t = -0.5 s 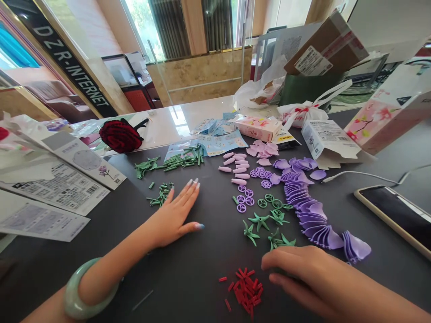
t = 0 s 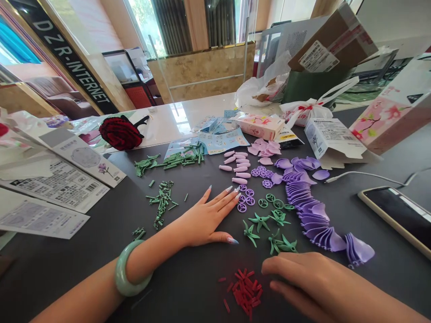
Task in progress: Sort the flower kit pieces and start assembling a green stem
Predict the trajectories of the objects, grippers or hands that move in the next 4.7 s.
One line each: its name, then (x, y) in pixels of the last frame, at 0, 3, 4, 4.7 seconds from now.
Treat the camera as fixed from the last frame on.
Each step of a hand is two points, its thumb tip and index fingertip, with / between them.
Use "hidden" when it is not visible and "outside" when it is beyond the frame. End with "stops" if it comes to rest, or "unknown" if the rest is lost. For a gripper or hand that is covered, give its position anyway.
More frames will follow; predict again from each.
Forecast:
left hand: (238, 246)/(241, 199) (170, 225)/(170, 192) (159, 236)/(166, 202) (133, 203)/(128, 192)
right hand: (281, 278)/(265, 285) (242, 252)/(243, 262) (195, 173)/(194, 176) (186, 182)/(188, 183)

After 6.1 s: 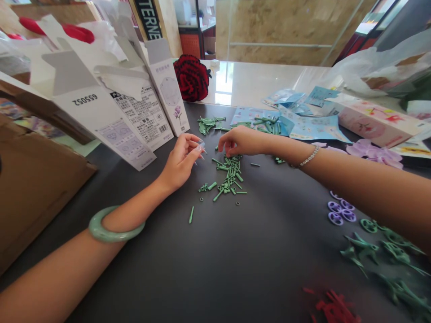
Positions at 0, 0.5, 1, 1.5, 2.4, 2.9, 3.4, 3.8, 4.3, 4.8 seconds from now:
left hand: (201, 149)/(198, 144) (203, 152)/(199, 147) (206, 154)/(202, 149) (208, 155)/(203, 150) (203, 153)/(202, 149) stops
right hand: (229, 155)/(218, 154) (222, 145)/(213, 147) (226, 147)/(221, 148) (243, 179)/(240, 177) (215, 180)/(213, 190) (217, 183)/(215, 193) (210, 179)/(216, 186) (209, 181)/(213, 187) (243, 139)/(236, 140) (250, 147)/(247, 148)

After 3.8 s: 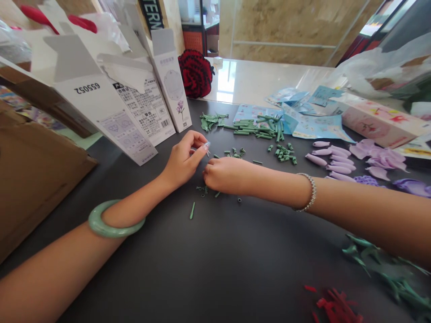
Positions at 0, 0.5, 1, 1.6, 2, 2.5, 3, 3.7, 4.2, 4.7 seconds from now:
right hand: (211, 177)/(215, 184) (245, 136)/(239, 137) (252, 144)/(250, 145) (255, 144)/(253, 144) (256, 146)/(253, 144) (257, 140)/(254, 142) (257, 144)/(255, 145) (249, 143)/(249, 148) (246, 148)/(237, 151) (247, 148)/(239, 153)

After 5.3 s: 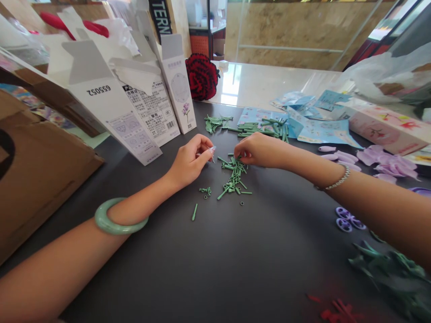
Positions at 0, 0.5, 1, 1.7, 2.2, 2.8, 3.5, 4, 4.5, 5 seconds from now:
bunch of short green tubes: (240, 156) (244, 146) (246, 151) (255, 147) stops
right hand: (244, 158)/(237, 162) (240, 144)/(240, 143) (236, 141)/(236, 144) (229, 190)/(233, 189) (235, 192)/(238, 198) (227, 182)/(229, 181) (234, 163)/(236, 166) (231, 187)/(231, 184) (245, 146)/(253, 148) (243, 150)/(254, 158)

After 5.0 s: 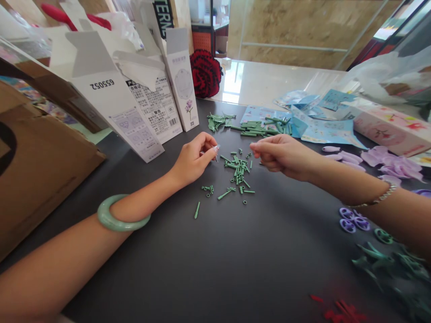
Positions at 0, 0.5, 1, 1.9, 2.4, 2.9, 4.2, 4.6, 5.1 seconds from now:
left hand: (217, 149)/(215, 149) (217, 149)/(214, 148) (217, 150)/(220, 146) (217, 150)/(218, 148) (218, 150)/(218, 148) (217, 148)/(217, 149) (215, 150)/(219, 139) (215, 151)/(219, 143) (217, 150)/(218, 144)
right hand: (247, 148)/(258, 156) (248, 145)/(251, 147) (260, 163)/(270, 167) (253, 158)/(256, 161) (236, 136)/(228, 140) (226, 142)/(221, 146) (236, 142)/(234, 140) (262, 162)/(258, 167) (253, 171)/(260, 179)

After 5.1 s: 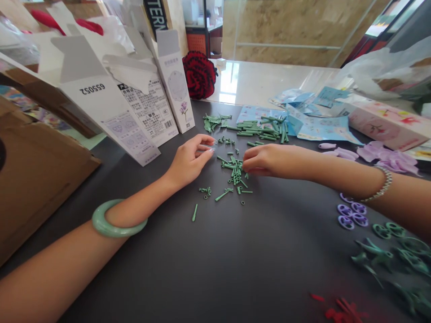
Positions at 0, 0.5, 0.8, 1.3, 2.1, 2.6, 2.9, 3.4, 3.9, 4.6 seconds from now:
right hand: (250, 171)/(258, 179) (245, 175)/(248, 179) (247, 176)/(250, 180) (247, 165)/(249, 168) (246, 170)/(249, 172) (243, 167)/(246, 170) (243, 175)/(246, 177) (239, 172)/(240, 173) (240, 171)/(241, 174) (236, 171)/(239, 173)

